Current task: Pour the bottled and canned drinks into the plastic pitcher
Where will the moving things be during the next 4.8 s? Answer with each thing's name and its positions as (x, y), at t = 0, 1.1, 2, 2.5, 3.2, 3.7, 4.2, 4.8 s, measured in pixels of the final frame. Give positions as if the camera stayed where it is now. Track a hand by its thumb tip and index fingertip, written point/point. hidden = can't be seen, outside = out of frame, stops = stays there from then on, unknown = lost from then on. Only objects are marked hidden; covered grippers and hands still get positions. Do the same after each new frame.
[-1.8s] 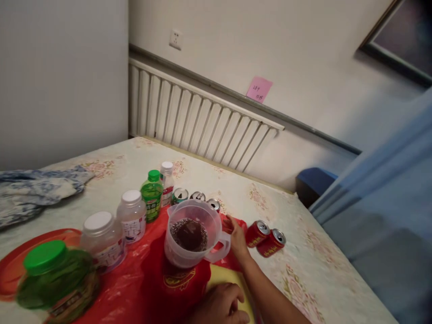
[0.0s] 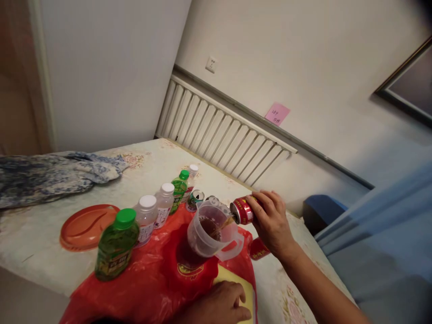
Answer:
red drink can: (244, 210) (245, 210) (242, 222) (240, 222) stops
red drink can: (259, 249) (259, 249) (259, 249) (259, 249) (262, 247) (261, 247) (262, 251) (266, 241)
right hand: (252, 210)/(246, 198) (253, 210)/(244, 200) (237, 227)/(240, 222) unknown

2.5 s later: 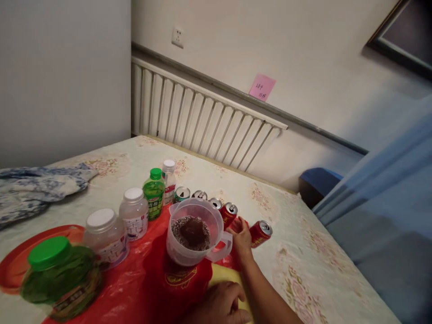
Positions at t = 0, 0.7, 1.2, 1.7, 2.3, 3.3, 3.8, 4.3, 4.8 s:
red drink can: (260, 233) (259, 234) (259, 234) (259, 238) (262, 229) (228, 209) (226, 210) (225, 212) (249, 226)

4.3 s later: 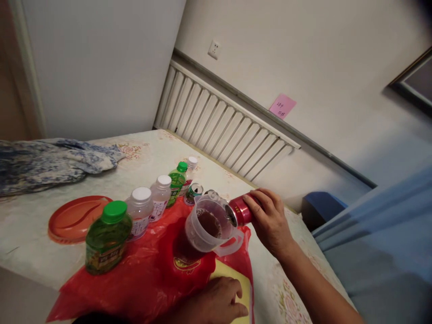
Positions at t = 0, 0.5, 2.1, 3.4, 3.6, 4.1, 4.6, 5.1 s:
red drink can: (240, 211) (255, 230) (242, 233) stops
left hand: (244, 312)/(241, 303) (243, 311)/(240, 301) outside/(231, 314) outside outside/(199, 322) outside outside outside
right hand: (251, 210)/(244, 197) (249, 235)/(253, 230) outside outside outside outside outside outside

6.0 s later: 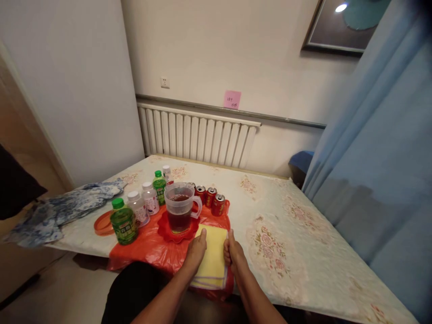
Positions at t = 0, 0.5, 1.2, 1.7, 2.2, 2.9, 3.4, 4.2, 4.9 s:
red drink can: (218, 204) (218, 204) (218, 204) (218, 204) (218, 204) (220, 207) (207, 232) hidden (196, 240)
left hand: (203, 229)/(206, 246) (202, 229)/(204, 247) (201, 230)/(204, 246) (201, 230)/(203, 243) (206, 242)/(208, 242) (204, 240)/(210, 231) (196, 245)/(209, 226) unknown
right hand: (232, 228)/(227, 249) (230, 228)/(226, 249) (227, 228)/(224, 248) (221, 224)/(218, 243) (218, 207)/(228, 199) (218, 206)/(223, 197) (202, 234)/(207, 215) (198, 199)/(196, 204) (194, 191)/(201, 200)

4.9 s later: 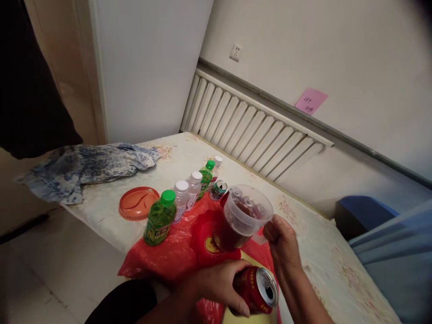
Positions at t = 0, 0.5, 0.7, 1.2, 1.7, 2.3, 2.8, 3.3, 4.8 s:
red drink can: (257, 290) (243, 255) (238, 239) (237, 230) stops
clear plastic pitcher: (241, 219) (289, 219) (300, 232) (299, 260) (294, 259) (291, 260) (289, 259) stops
left hand: outside/(260, 278) (238, 281)/(245, 245) (236, 261)/(240, 231) (235, 248)/(238, 221) stops
right hand: (274, 215)/(279, 233) (338, 212)/(348, 236) (350, 222)/(364, 248) (341, 240)/(355, 266) (328, 238)/(344, 262) (320, 236)/(337, 258) (316, 235)/(336, 257) (315, 236)/(334, 257) (312, 235)/(333, 255)

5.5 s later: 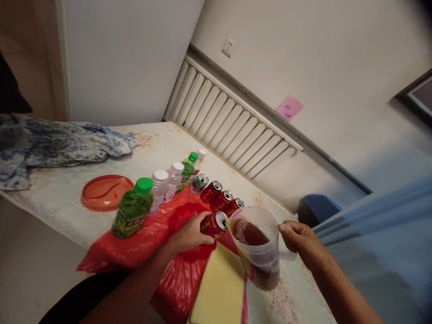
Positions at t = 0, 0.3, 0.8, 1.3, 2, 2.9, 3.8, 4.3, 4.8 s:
red drink can: (214, 225) (214, 225) (214, 225) (214, 225) (214, 226) (214, 227) (214, 227) (213, 222) (199, 202)
clear plastic pitcher: (257, 247) (256, 247) (256, 246) (256, 247) (256, 247) (256, 249) (255, 249) (258, 243) (251, 225)
left hand: (210, 241)/(215, 216) (210, 241)/(215, 216) (211, 241)/(215, 216) (211, 241)/(215, 217) (210, 242)/(215, 218) (211, 242)/(216, 218) (210, 242)/(215, 218) (210, 236)/(213, 213) (202, 213)/(194, 193)
right hand: (278, 224)/(292, 240) (278, 225)/(292, 241) (277, 225)/(292, 240) (278, 225)/(293, 240) (277, 225)/(292, 241) (276, 225)/(292, 241) (276, 228)/(289, 244) (292, 227)/(298, 248) (292, 219)/(297, 237)

